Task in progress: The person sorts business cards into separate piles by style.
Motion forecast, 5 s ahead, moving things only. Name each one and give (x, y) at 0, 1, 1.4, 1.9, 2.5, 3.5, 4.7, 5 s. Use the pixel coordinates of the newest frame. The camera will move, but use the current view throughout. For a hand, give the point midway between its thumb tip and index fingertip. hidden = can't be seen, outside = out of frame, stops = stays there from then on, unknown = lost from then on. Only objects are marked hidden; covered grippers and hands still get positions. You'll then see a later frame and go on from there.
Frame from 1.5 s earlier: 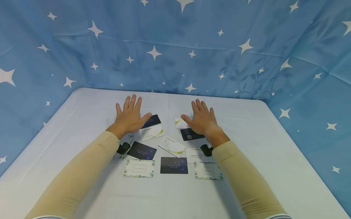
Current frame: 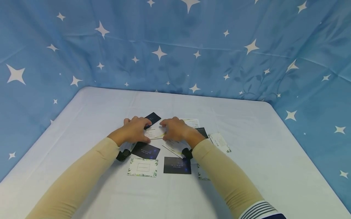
white business card with yellow-green swoosh: (155, 133) (156, 126) (155, 127) (153, 122) (142, 111) stops
left hand: (154, 133) (153, 126) (152, 127) (150, 123) (139, 110) (136, 109) (162, 116) (173, 136)
right hand: (163, 132) (166, 125) (165, 125) (164, 122) (153, 111) (150, 111) (175, 119) (189, 139)

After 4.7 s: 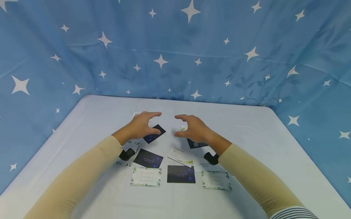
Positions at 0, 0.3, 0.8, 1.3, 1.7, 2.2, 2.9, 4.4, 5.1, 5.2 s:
white business card with yellow-green swoosh: (181, 157) (181, 157) (182, 156) (183, 155) (183, 152) (178, 143) (156, 126) (142, 116) stops
left hand: (163, 123) (175, 142) (179, 154) (179, 153) (179, 150) (174, 141) (152, 123) (137, 115) (137, 115) unknown
right hand: (177, 126) (191, 146) (192, 160) (192, 158) (192, 154) (189, 145) (167, 127) (152, 116) stops

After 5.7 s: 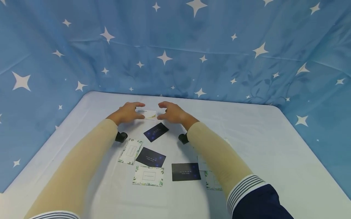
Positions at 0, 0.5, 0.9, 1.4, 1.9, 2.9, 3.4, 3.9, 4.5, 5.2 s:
white business card with yellow-green swoosh: (197, 129) (197, 129) (197, 129) (197, 130) (197, 130) (196, 130) (196, 131) (197, 131) (192, 126) (168, 115)
left hand: (147, 111) (173, 118) (188, 126) (191, 129) (191, 128) (190, 130) (190, 129) (190, 129) (186, 124) (161, 113)
right hand: (160, 111) (191, 119) (208, 125) (207, 128) (207, 127) (204, 128) (204, 129) (204, 130) (200, 125) (176, 114)

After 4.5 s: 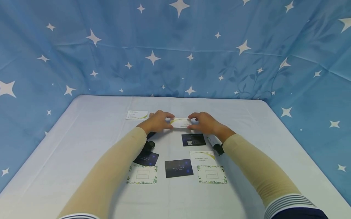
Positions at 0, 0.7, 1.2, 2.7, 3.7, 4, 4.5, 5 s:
white business card with yellow-green swoosh: (181, 123) (157, 113) (142, 112) (134, 114) stops
left hand: (177, 122) (152, 112) (138, 110) (131, 113) (147, 113) (151, 120) (173, 135) (196, 151)
right hand: (190, 123) (167, 113) (153, 111) (146, 114) (165, 112) (169, 118) (191, 137) (208, 153)

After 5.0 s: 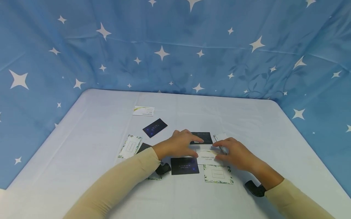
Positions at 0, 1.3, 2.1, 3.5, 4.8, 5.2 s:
white business card with yellow-green swoosh: (208, 157) (207, 152) (207, 152) (192, 131) (144, 110) (142, 110)
left hand: (204, 150) (204, 152) (203, 151) (186, 129) (142, 109) (140, 109)
right hand: (216, 152) (214, 153) (214, 150) (203, 132) (155, 111) (153, 111)

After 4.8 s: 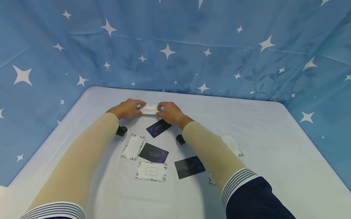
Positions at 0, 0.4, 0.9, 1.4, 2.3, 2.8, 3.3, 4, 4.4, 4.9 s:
dark navy business card: (159, 128) (159, 128) (159, 128) (159, 128) (161, 129) (162, 129) (168, 118) (170, 112) stops
left hand: (146, 108) (144, 108) (144, 109) (144, 108) (160, 129) (159, 129) (165, 118) (166, 111) (166, 111) (172, 113)
right hand: (159, 110) (157, 111) (157, 112) (157, 111) (169, 128) (171, 128) (176, 119) (178, 111) (178, 111) (182, 110)

